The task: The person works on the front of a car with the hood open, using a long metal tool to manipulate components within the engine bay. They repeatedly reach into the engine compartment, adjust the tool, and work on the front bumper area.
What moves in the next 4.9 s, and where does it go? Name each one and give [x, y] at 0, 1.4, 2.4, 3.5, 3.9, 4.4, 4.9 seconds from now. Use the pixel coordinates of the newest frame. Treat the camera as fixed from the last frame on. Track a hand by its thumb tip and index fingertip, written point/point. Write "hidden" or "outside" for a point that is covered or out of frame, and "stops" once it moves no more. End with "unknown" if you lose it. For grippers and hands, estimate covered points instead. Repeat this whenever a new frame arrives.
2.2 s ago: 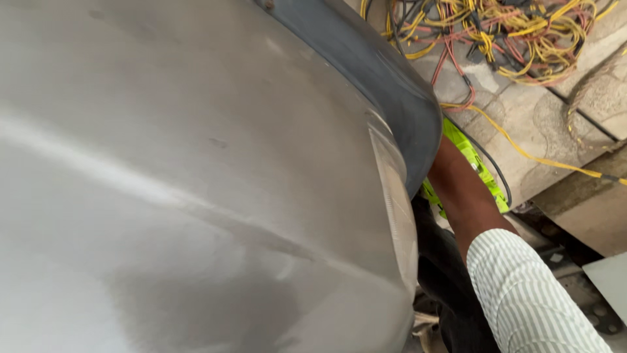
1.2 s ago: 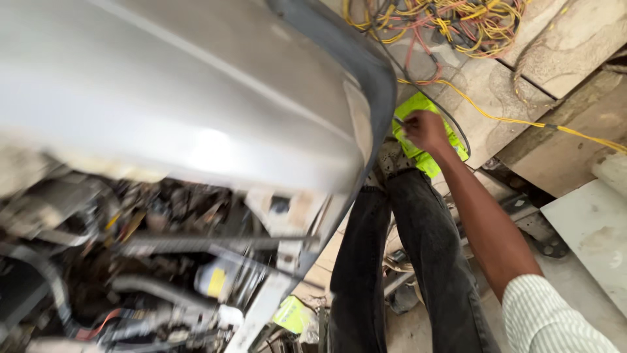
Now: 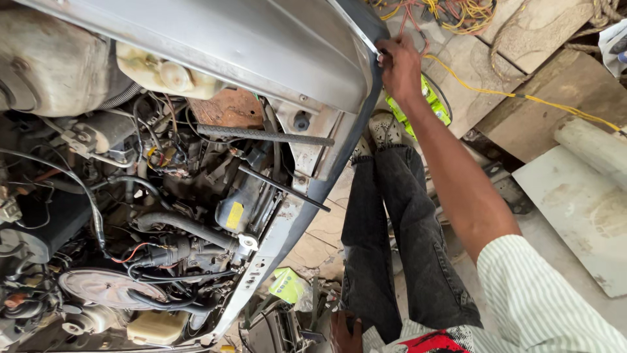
silver combination wrench: [361, 35] [373, 38] [229, 78] [255, 96] [228, 134] stops
grey T-handle socket wrench with silver shaft: [265, 135] [265, 135] [265, 135] [265, 135] [255, 126] [321, 244] [314, 272]
left hand: [358, 316]/[352, 316] [379, 311]/[370, 306] [395, 309]/[387, 307] [394, 311]/[387, 308] [389, 309]/[381, 305] [366, 285]/[356, 280] [346, 246]/[340, 238]
right hand: [386, 56]/[377, 44] [388, 85]/[386, 62] [301, 55]/[292, 44] [298, 52]/[309, 46] [297, 118]/[297, 99] [355, 190]/[358, 176] [356, 204]/[359, 192]

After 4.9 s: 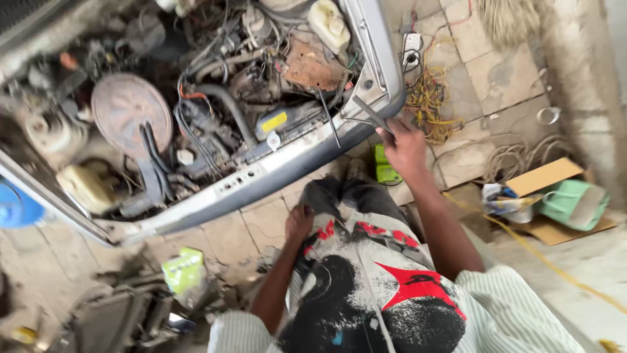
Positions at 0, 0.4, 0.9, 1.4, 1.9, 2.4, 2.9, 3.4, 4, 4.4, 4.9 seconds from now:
grey T-handle socket wrench with silver shaft: [374, 116] [372, 116] [360, 117] [374, 114] [360, 124] [340, 111] [352, 120] [338, 125] [337, 118] [348, 122] [357, 160]
left hand: [312, 208]/[308, 204] [320, 208]/[316, 202] [350, 171]/[344, 159] [382, 138]/[362, 107] [363, 121]/[352, 101] [355, 121]/[355, 109] [356, 124]/[356, 103] [353, 118]/[354, 102] [318, 97]/[338, 92] [341, 99]/[362, 99] [343, 168]/[341, 160]
right hand: [380, 130]/[385, 124] [379, 128]/[383, 119] [370, 127]/[374, 122] [382, 127]/[385, 125] [351, 116]/[351, 114] [354, 125]/[349, 108] [359, 129]/[347, 107] [364, 118]/[365, 93] [351, 110]/[368, 99] [362, 117]/[379, 107] [385, 154]/[395, 163]

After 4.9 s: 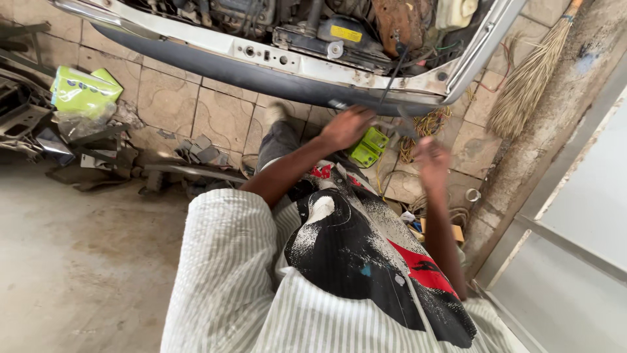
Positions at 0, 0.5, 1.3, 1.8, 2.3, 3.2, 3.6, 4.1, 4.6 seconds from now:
grey T-handle socket wrench with silver shaft: [409, 127] [325, 133] [147, 57] [118, 41] [116, 57] [104, 14] outside outside [91, 8]
left hand: [377, 123]/[378, 116] [280, 126]/[282, 116] [153, 40]/[148, 23] [135, 26]/[139, 15] [131, 44]/[141, 28] outside [110, 5]/outside [122, 6]/outside [115, 9]/outside
right hand: [420, 140]/[416, 151] [314, 136]/[315, 140] [145, 56]/[129, 41] [117, 42]/[104, 22] [102, 62]/[95, 40] [102, 2]/outside outside outside [69, 14]/outside

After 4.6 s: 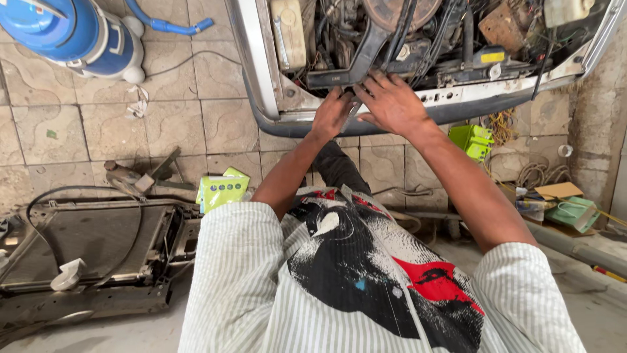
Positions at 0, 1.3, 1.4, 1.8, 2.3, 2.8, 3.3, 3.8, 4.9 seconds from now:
grey T-handle socket wrench with silver shaft: [355, 108] [355, 105] [362, 109] [363, 116] [346, 108] [410, 106] [399, 163] [412, 92] [578, 120]
left hand: [353, 103]/[355, 92] [347, 106]/[355, 91] [349, 103]/[356, 90] [352, 107]/[357, 99] [346, 106]/[350, 90] [380, 125]/[382, 114] [376, 164]/[376, 162] [386, 104]/[385, 104] [559, 121]/[561, 119]
right hand: [359, 116]/[359, 85] [353, 80]/[353, 90] [359, 85]/[364, 74] [366, 127]/[359, 93] [343, 118]/[354, 86] [419, 114]/[418, 114] [408, 179]/[403, 178] [442, 198]/[441, 195] [576, 126]/[572, 125]

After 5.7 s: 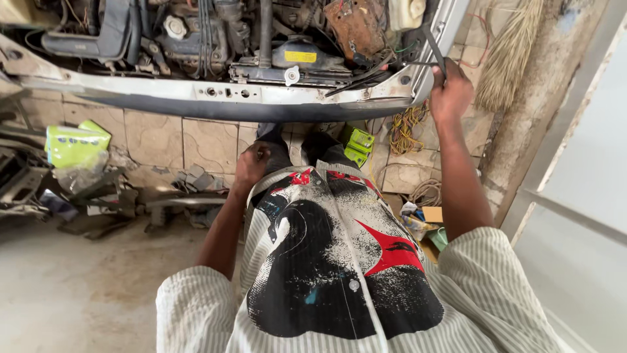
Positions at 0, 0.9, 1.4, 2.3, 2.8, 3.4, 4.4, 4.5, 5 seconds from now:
grey T-handle socket wrench with silver shaft: [437, 55] [453, 39] [434, 45] stops
black T-handle socket wrench: [355, 81] [355, 81] [355, 81] [351, 77] [352, 72] [356, 75] [393, 107] [378, 111] [316, 122]
left hand: [270, 149]/[268, 143] [263, 175]/[259, 168] [255, 176]/[252, 170] [247, 192]/[244, 187] [252, 196]/[249, 189] [253, 202]/[252, 196] [277, 163]/[272, 157] [284, 135]/[281, 127] [263, 105]/[251, 97]
right hand: [434, 66]/[441, 60] [443, 44]/[451, 39] [431, 53]/[439, 43] [355, 77]/[349, 71] [351, 75]/[358, 57] [354, 81]/[360, 66] [426, 123]/[429, 115] [423, 126]/[422, 118] [366, 143]/[363, 132]

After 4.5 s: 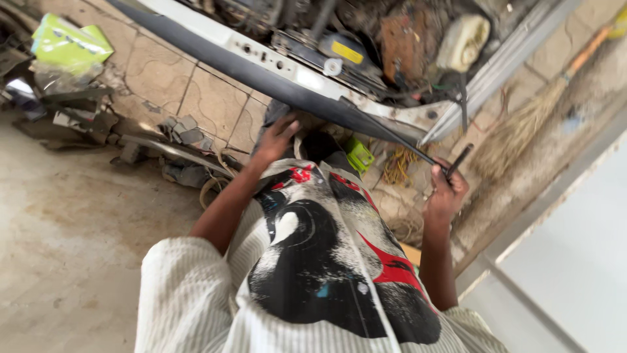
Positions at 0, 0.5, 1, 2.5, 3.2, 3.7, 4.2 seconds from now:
silver combination wrench: hidden hidden hidden hidden [395, 132] [380, 120] hidden
black T-handle socket wrench: [397, 136] [336, 122] [298, 142] [298, 154] [261, 247] [259, 239] [257, 231]
left hand: [296, 123]/[295, 114] [289, 83]/[279, 71] [252, 97]/[245, 98] [291, 144]/[290, 150] [375, 150]/[368, 148] [380, 125]/[384, 122] [364, 138]/[370, 136]
right hand: [433, 167]/[436, 159] [375, 162]/[377, 151] [332, 177]/[334, 162] [316, 193]/[310, 192] [260, 227]/[250, 231] unknown

